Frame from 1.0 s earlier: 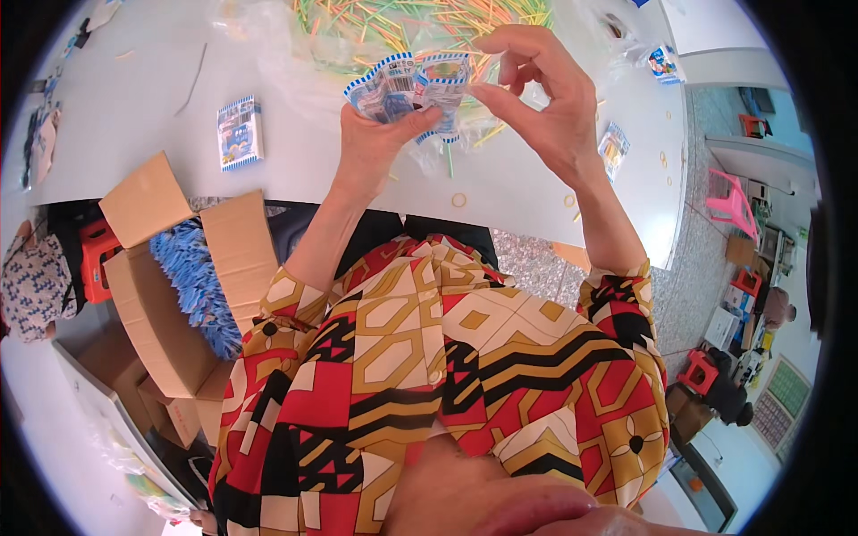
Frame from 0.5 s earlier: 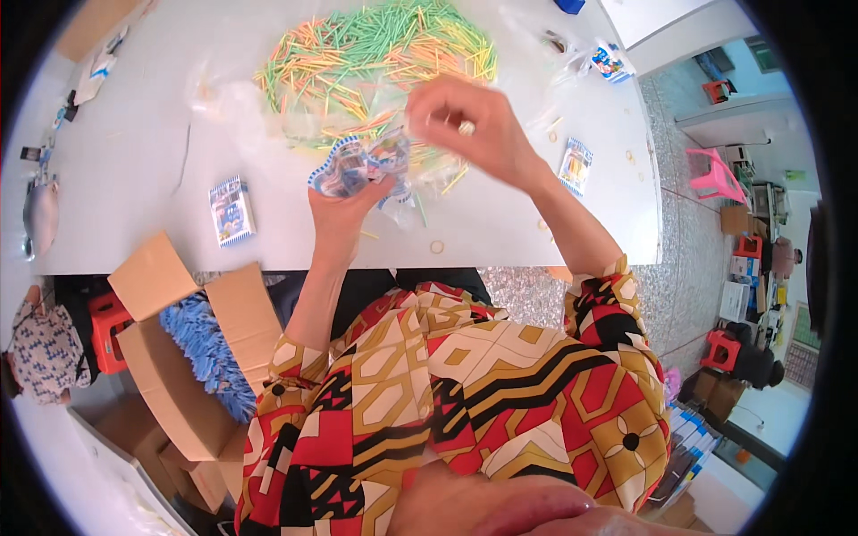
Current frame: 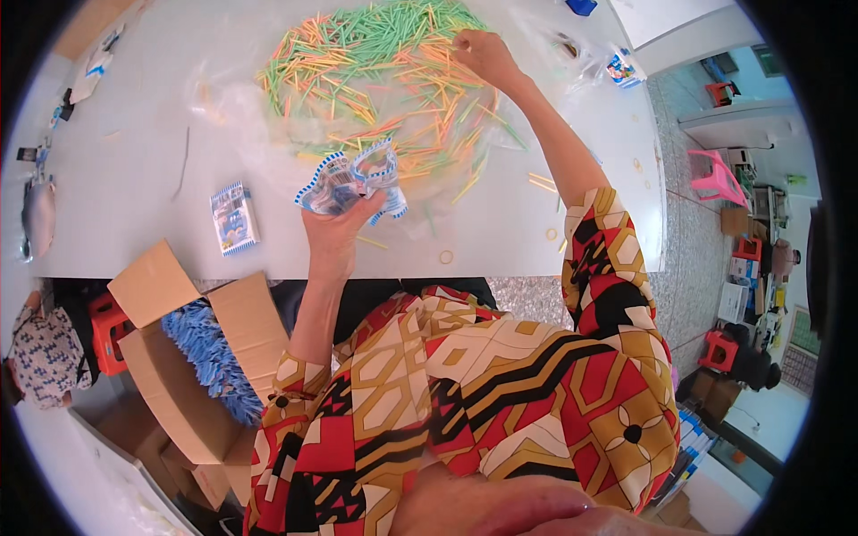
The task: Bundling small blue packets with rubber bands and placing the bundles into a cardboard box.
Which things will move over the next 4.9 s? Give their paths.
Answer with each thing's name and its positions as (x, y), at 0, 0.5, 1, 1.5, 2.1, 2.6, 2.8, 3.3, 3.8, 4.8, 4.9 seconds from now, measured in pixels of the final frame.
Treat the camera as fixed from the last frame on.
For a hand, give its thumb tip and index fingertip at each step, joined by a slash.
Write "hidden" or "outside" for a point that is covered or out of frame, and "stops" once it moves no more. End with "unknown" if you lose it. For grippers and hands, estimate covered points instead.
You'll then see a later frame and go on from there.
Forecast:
blue and white striped packet: (379, 177) (370, 178) (375, 179) (386, 179) (427, 155) (433, 153) (434, 160) (434, 167) (447, 179) (576, 182) (574, 195)
blue and white striped packet: (328, 186) (324, 188) (330, 187) (334, 184) (374, 146) (381, 137) (381, 137) (379, 141) (381, 148) (404, 172) (402, 176)
bunch of thin colored sticks: hidden hidden (435, 36) (458, 66) (468, 85) (453, 89) (439, 110) hidden hidden hidden hidden
left hand: (378, 196)/(357, 167) (373, 198)/(353, 168) (378, 199)/(360, 169) (384, 196)/(366, 167) (414, 166)/(405, 144) (423, 153)/(416, 139) (425, 153)/(418, 138) (423, 162)/(410, 137) (428, 171)/(416, 136) (401, 168)/(420, 171) (407, 175)/(422, 177)
right hand: (456, 53)/(458, 48) (429, 50)/(426, 41) (434, 45)/(442, 42) (446, 70)/(455, 68) (455, 90)/(451, 91) (432, 99)/(430, 102) (444, 75)/(424, 85) (425, 98)/(396, 99) (465, 133)/(443, 119) (589, 151)/(595, 142) (580, 143)/(589, 127)

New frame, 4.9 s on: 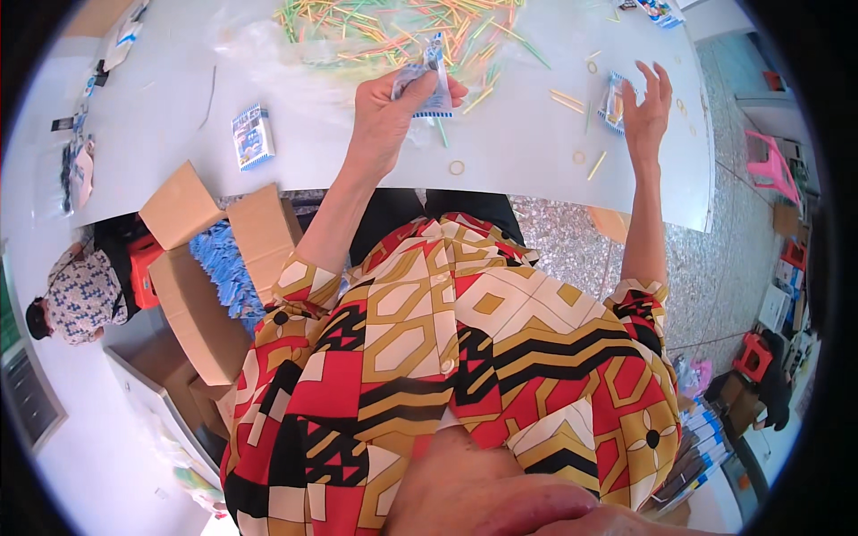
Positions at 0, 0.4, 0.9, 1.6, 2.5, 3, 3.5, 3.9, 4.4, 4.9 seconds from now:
blue and white striped packet: (426, 79) (435, 90) (452, 100) (449, 89) (454, 114) (453, 128) (446, 121) (419, 77) (382, 99) (383, 98)
left hand: (431, 76)/(449, 82) (453, 95)/(458, 94) (456, 105)/(471, 105) (453, 106)/(451, 102) (453, 127)/(447, 126) (465, 134)/(456, 123) (451, 126)/(443, 119) (426, 86)/(419, 81) (392, 105)/(385, 86) (392, 106)/(385, 84)
right hand: (626, 83)/(636, 68) (481, 76)/(473, 38) (471, 85)/(465, 80) (473, 91)/(458, 61) (477, 110)/(475, 98) (481, 126)/(470, 117) (459, 120)/(449, 109) outside outside outside

